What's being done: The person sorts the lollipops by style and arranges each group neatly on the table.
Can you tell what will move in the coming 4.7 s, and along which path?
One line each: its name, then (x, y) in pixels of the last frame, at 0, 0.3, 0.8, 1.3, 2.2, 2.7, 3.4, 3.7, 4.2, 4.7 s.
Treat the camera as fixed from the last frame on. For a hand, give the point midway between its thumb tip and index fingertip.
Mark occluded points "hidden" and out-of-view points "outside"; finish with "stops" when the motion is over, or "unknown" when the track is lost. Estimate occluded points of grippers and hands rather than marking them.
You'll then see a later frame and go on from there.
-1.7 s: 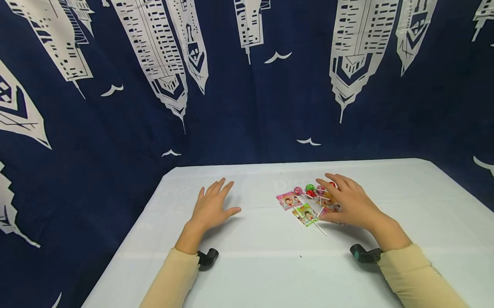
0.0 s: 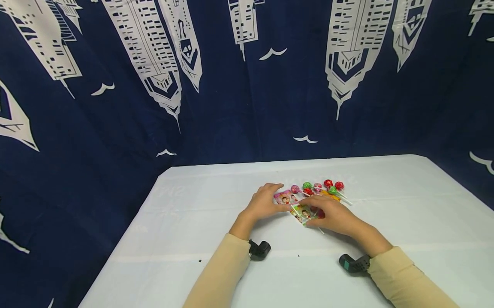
flat lollipop in pink wrapper: (286, 198) (286, 199) (286, 199) (286, 200) (284, 199) (283, 199) (265, 194) (256, 194) (240, 196) (230, 197)
left hand: (293, 195) (291, 196) (290, 198) (289, 199) (288, 200) (287, 198) (270, 193) (259, 193) (244, 195) (235, 196)

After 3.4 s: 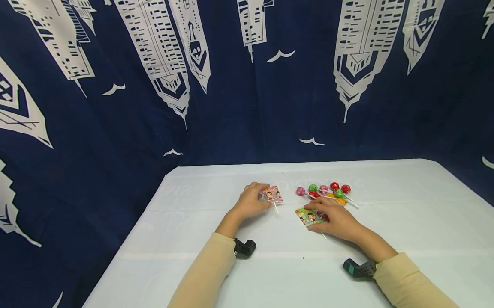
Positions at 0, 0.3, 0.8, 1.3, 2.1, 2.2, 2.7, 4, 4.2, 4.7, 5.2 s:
flat lollipop in pink wrapper: (271, 195) (261, 195) (246, 197) (236, 198) stops
flat lollipop in green wrapper: (309, 216) (309, 216) (309, 216) (309, 216) (309, 216) (309, 216) (310, 217) (311, 217) (310, 216) (304, 211) (285, 200)
left hand: (275, 194) (265, 194) (250, 196) (240, 196) (237, 199) stops
right hand: (311, 218) (311, 218) (312, 218) (312, 218) (312, 218) (312, 218) (315, 217) (313, 217) (312, 216) (305, 212) (287, 202)

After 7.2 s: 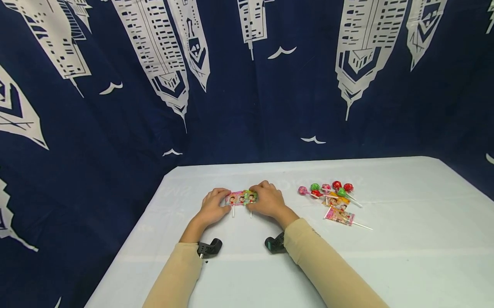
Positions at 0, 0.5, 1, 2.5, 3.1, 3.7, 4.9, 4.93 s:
right hand: (254, 198) (253, 197) (253, 197) (280, 205) (304, 212) (328, 210) (345, 214) (345, 214)

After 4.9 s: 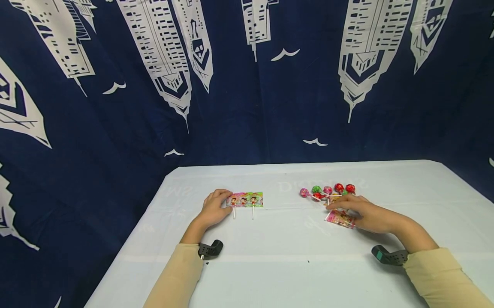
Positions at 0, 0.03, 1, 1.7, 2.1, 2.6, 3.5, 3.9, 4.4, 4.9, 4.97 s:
flat lollipop in pink wrapper: (341, 219) (341, 219) (333, 221) (329, 221) (329, 221) (327, 218) (315, 210) (303, 204) (288, 198) (276, 197) (274, 197)
right hand: (347, 216) (347, 216) (339, 221) (335, 224) (336, 225) (334, 222) (320, 213) (308, 206) (293, 201) (280, 199) (279, 199)

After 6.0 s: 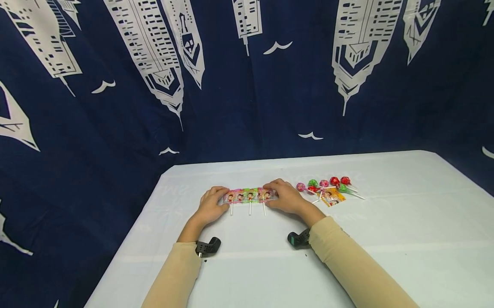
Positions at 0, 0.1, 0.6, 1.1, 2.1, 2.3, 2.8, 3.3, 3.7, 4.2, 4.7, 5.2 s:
right hand: (270, 195) (270, 195) (270, 195) (270, 196) (278, 194) (286, 195) (307, 197) (328, 196) (335, 197) stops

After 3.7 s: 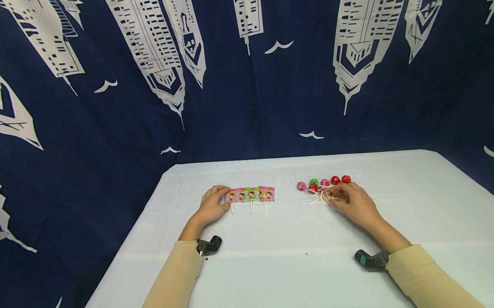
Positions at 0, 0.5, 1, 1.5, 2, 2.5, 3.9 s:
flat lollipop in orange wrapper: (333, 196) (333, 195) (332, 194) (332, 194) (332, 196) (332, 196) (335, 184)
right hand: (336, 196) (339, 195) (336, 193) (337, 195) (336, 198) (337, 199) (338, 186)

